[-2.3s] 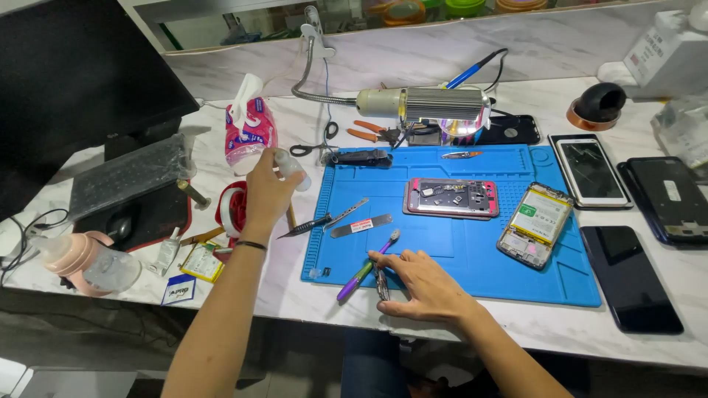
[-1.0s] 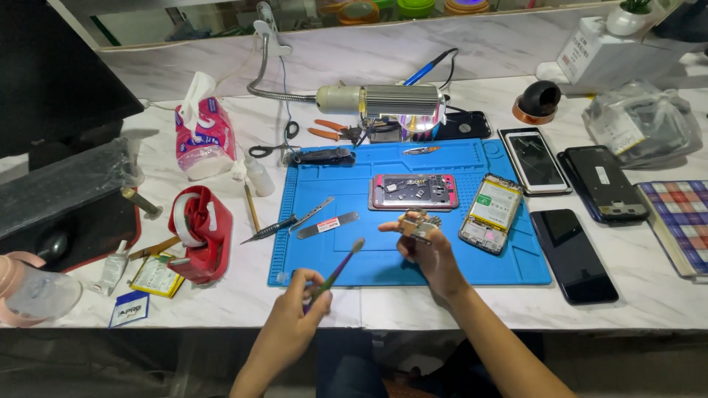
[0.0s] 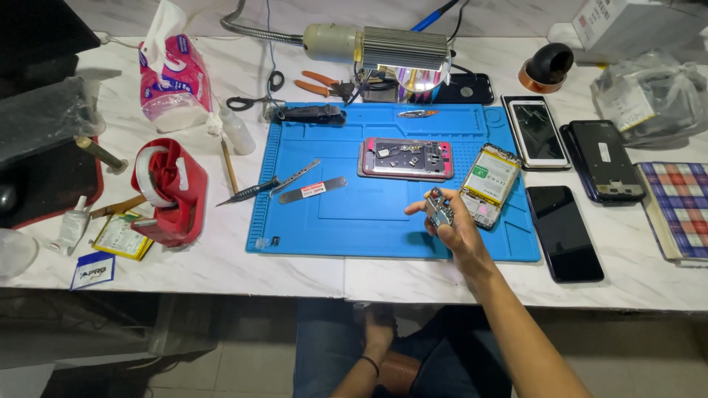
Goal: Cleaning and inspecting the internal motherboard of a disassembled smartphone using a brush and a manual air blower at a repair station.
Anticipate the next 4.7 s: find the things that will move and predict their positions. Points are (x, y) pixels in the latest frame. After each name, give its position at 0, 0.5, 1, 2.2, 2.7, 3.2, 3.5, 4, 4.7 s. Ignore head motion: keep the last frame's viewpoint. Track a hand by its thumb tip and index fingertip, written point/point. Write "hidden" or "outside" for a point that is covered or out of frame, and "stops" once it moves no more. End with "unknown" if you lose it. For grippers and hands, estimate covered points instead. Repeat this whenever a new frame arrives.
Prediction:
purple and green toothbrush: hidden hidden (394, 348) (415, 250) (407, 250) (392, 242) (407, 246) (384, 237) (363, 228)
smartphone motherboard: (439, 209) (444, 209) (467, 196) (441, 216) (438, 215) (437, 218) (435, 221) stops
left hand: (373, 304)/(382, 296) (386, 322)/(390, 318) (370, 355)/(382, 350) (398, 281)/(403, 253) (390, 282)/(396, 255) (385, 269)/(387, 240) (392, 277)/(396, 249) (373, 264)/(375, 236) (353, 254)/(354, 228)
right hand: (441, 223)/(426, 201) (450, 221)/(428, 202) (496, 210)/(442, 182) (476, 230)/(411, 210) (476, 227)/(408, 208) (471, 228)/(405, 214) (471, 230)/(402, 216) (471, 226)/(407, 218) (473, 224)/(402, 227)

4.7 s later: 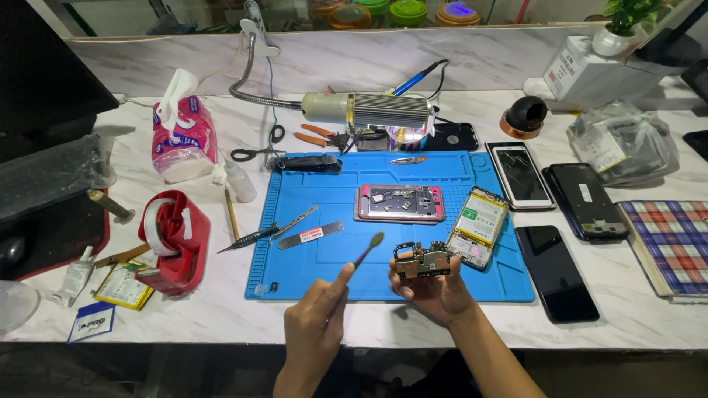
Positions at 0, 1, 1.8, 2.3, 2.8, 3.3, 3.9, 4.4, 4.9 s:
purple and green toothbrush: (354, 265) (364, 262) (401, 284) (402, 272) (414, 283) (425, 278) (425, 280) (402, 281) (393, 276)
smartphone motherboard: (421, 261) (419, 259) (416, 257) (411, 259) (420, 252) (430, 251) (436, 245) (433, 245) (428, 252)
left hand: (346, 291)/(346, 266) (355, 290)/(354, 263) (385, 312)/(389, 287) (389, 300)/(393, 274) (401, 312)/(407, 285) (414, 307)/(417, 280) (412, 309)/(415, 285) (392, 307)/(393, 283) (385, 303)/(385, 278)
right hand: (459, 260)/(393, 264) (453, 259)/(390, 263) (451, 261)/(389, 256) (444, 265)/(382, 259) (456, 261)/(395, 248) (466, 266)/(417, 242) (476, 258)/(411, 239) (470, 256)/(406, 239) (459, 263)/(400, 246)

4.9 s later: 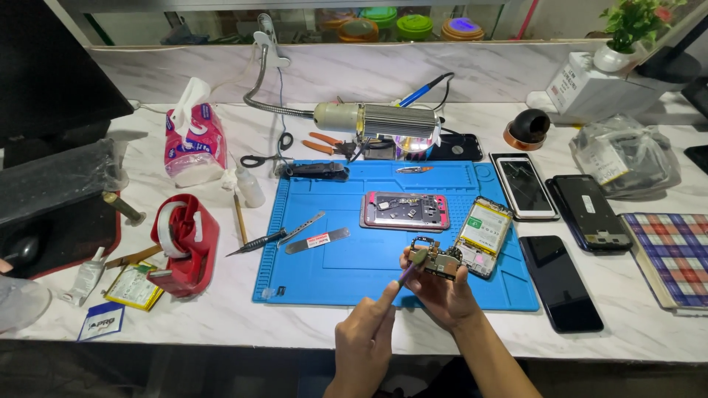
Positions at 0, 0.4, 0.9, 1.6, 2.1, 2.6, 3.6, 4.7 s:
purple and green toothbrush: (400, 281) (376, 267) (372, 265) (383, 270) (401, 272) (376, 261) (420, 299) (381, 278)
smartphone motherboard: (435, 259) (429, 261) (425, 263) (424, 263) (418, 265) (402, 251) (438, 249) (429, 265)
left hand: (392, 308)/(392, 283) (369, 296)/(367, 268) (369, 294)/(366, 266) (377, 296)/(378, 270) (422, 296)/(402, 277) (387, 268)/(389, 279) (411, 319)/(413, 300) (381, 296)/(379, 277)
right hand: (465, 269)/(407, 252) (461, 268)/(399, 259) (456, 270)/(405, 258) (455, 270)/(403, 257) (427, 275)/(401, 248) (443, 266)/(410, 251) (462, 268)/(415, 241) (453, 280)/(401, 260)

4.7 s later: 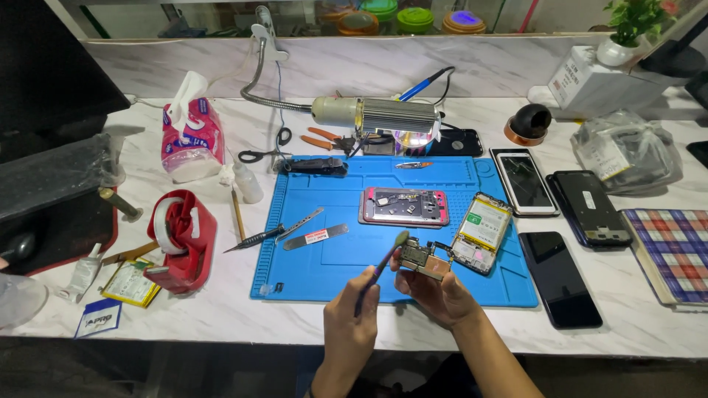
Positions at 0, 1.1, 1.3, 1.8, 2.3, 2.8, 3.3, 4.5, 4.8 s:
purple and green toothbrush: (377, 273) (380, 291) (379, 287) (369, 284) (374, 285) (377, 286) (415, 304) (420, 296) (419, 294)
left hand: (377, 291)/(375, 272) (379, 307)/(381, 291) (377, 304)/(380, 291) (370, 301)/(369, 284) (374, 303)/(370, 283) (376, 304)/(373, 284) (410, 323)/(409, 303) (417, 315)/(416, 295) (413, 313)/(413, 293)
right hand: (449, 275)/(397, 255) (435, 282)/(390, 256) (432, 284)/(390, 255) (439, 276)/(392, 259) (454, 272)/(401, 244) (462, 268)/(403, 246) (462, 271)/(402, 247) (451, 278)/(405, 257) (450, 280)/(403, 260)

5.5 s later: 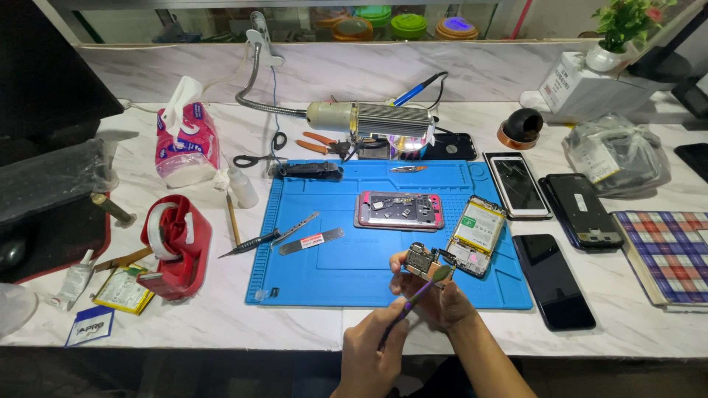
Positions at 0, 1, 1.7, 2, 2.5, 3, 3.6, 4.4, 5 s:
purple and green toothbrush: (409, 304) (400, 301) (390, 294) (391, 296) (389, 298) (315, 265) (304, 273) stops
smartphone motherboard: (427, 264) (425, 268) (431, 268) (428, 267) (424, 266) (427, 239) (392, 238) (387, 246) (385, 252)
left hand: (405, 323)/(404, 307) (396, 319)/(396, 299) (388, 313)/(386, 293) (389, 315)/(387, 296) (389, 317)/(386, 298) (305, 283)/(311, 261) (234, 287)/(243, 275) (212, 282)/(214, 274) (213, 288)/(223, 275)
right hand: (453, 285)/(400, 262) (441, 297)/(401, 260) (453, 288)/(400, 261) (450, 290)/(398, 261) (441, 289)/(397, 260) (441, 253)/(409, 232) (385, 257)/(382, 226) (378, 268)/(377, 238) (375, 278)/(377, 237)

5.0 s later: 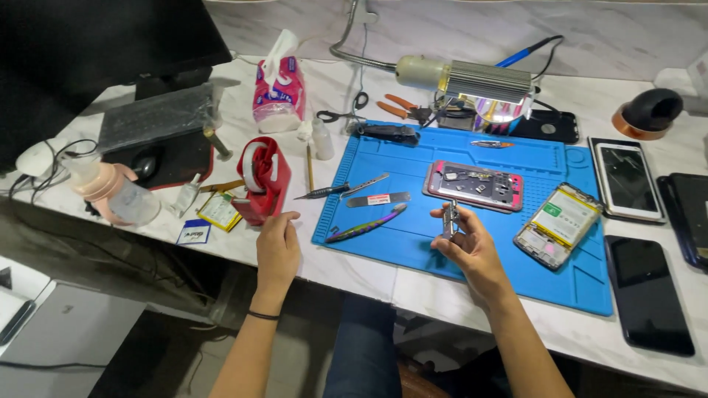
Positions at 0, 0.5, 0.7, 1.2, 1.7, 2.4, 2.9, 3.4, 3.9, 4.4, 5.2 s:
left hand: (288, 222)/(298, 214) (292, 249)/(293, 234) (300, 254)/(304, 248) (306, 214)/(308, 209) (315, 207)/(316, 210) (316, 212)/(310, 213) (310, 210)/(309, 214) (311, 210)/(310, 202) (308, 207)/(310, 209) (313, 209)/(314, 216) (294, 249)/(292, 242)
right hand: (436, 242)/(445, 204) (435, 245)/(443, 207) (441, 238)/(443, 206) (463, 233)/(442, 207) (464, 236)/(440, 210) (465, 238)/(443, 211) (466, 240)/(444, 211) (466, 239)/(444, 210) (466, 238)/(444, 209) (466, 238)/(444, 210) (458, 234)/(442, 213)

